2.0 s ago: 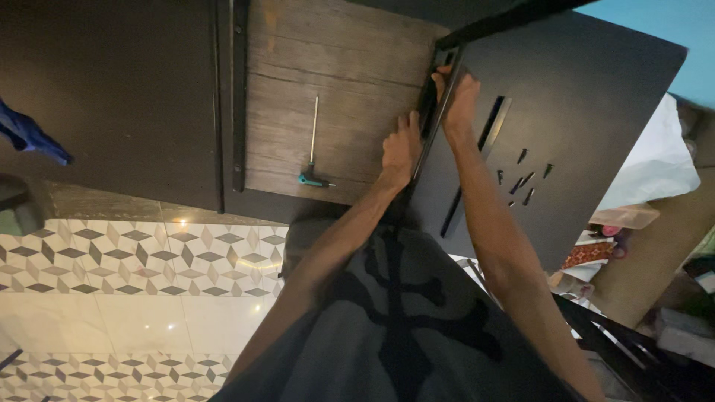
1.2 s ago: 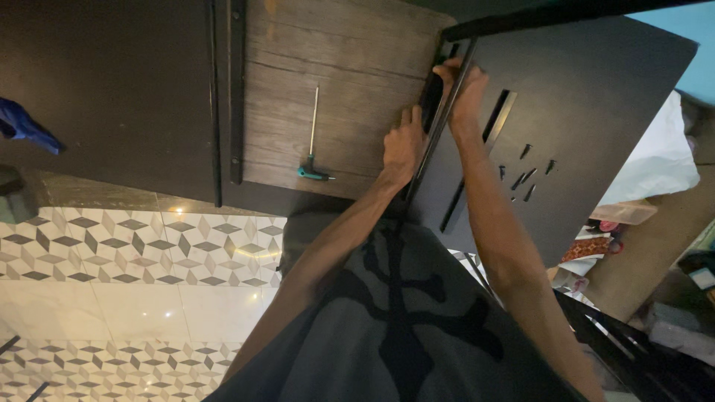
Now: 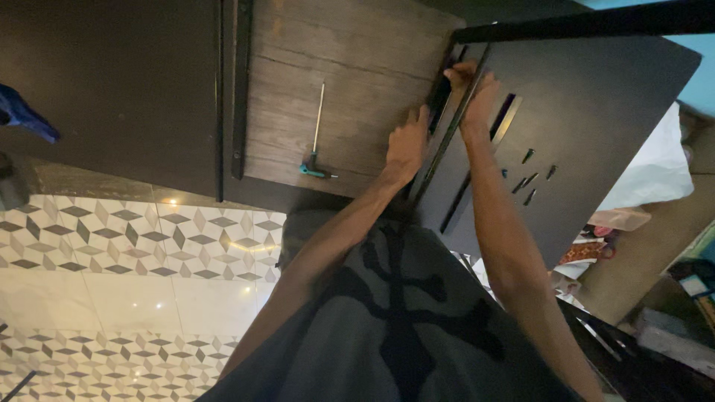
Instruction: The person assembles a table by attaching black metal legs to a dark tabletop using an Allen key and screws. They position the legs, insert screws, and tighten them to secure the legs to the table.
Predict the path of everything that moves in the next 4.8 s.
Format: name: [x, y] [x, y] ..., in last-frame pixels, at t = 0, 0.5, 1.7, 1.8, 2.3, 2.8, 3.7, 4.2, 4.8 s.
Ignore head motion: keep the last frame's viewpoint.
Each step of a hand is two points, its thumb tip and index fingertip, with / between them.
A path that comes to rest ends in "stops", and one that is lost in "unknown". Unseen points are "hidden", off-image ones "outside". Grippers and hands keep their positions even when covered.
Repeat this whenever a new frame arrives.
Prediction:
teal and black T-handle Allen key: [316, 147] [316, 147] [316, 147] [316, 147] [316, 147] [316, 147] [339, 132] [437, 148] [519, 97]
left hand: [425, 130]/[423, 109] [426, 131]/[422, 110] [428, 134]/[421, 107] [427, 133]/[420, 107] [425, 133]/[422, 111] [423, 139]/[415, 117] [341, 129]/[333, 112] [441, 135]/[435, 111] [444, 71]/[451, 59]
right hand: [452, 66]/[455, 72] [449, 67]/[454, 64] [439, 67]/[453, 92] [440, 64]/[454, 83] [440, 69]/[454, 84] [450, 71]/[456, 66] [461, 66]/[472, 61] [438, 207]/[464, 176] [530, 101]/[540, 100]

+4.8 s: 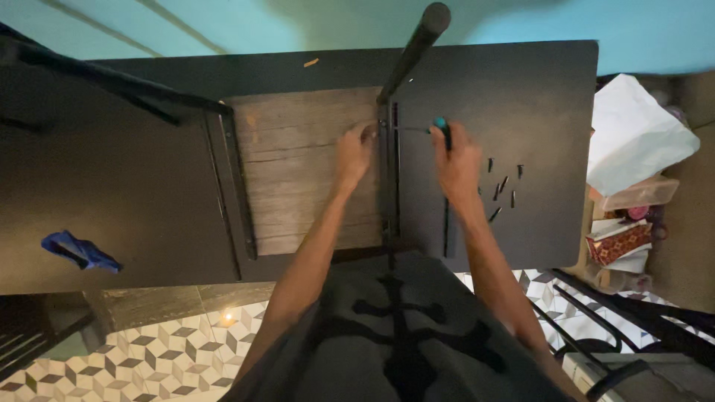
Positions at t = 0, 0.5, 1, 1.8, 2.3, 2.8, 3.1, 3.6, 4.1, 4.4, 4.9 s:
teal and black T-handle Allen key: [427, 131] [410, 121] [407, 117] [400, 124] [393, 118] [395, 126] [398, 120] [394, 111] [396, 121] [412, 105] [396, 111]
right hand: [437, 130]/[445, 126] [414, 115]/[423, 111] [408, 111]/[418, 116] [410, 132]/[400, 93] [391, 128]/[399, 108] [398, 132]/[405, 111] [403, 122]/[409, 106] [402, 122]/[410, 106] [420, 125]/[418, 105] [419, 118]/[419, 105] [401, 119]/[411, 103]

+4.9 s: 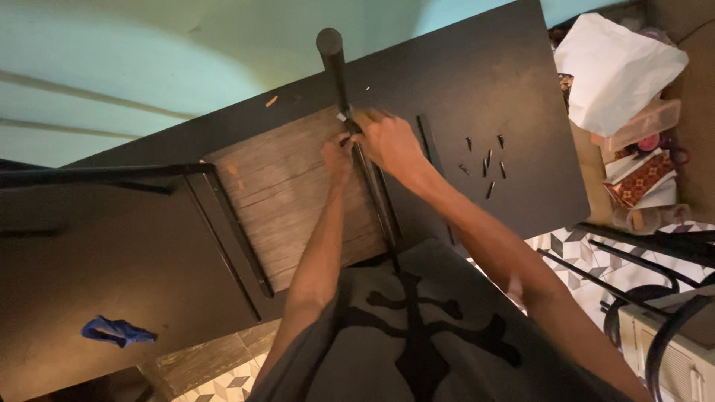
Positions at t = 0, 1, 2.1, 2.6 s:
right hand: [353, 136]/[356, 119] [370, 133]/[358, 112] [363, 130]/[371, 116] [370, 134]/[368, 123]

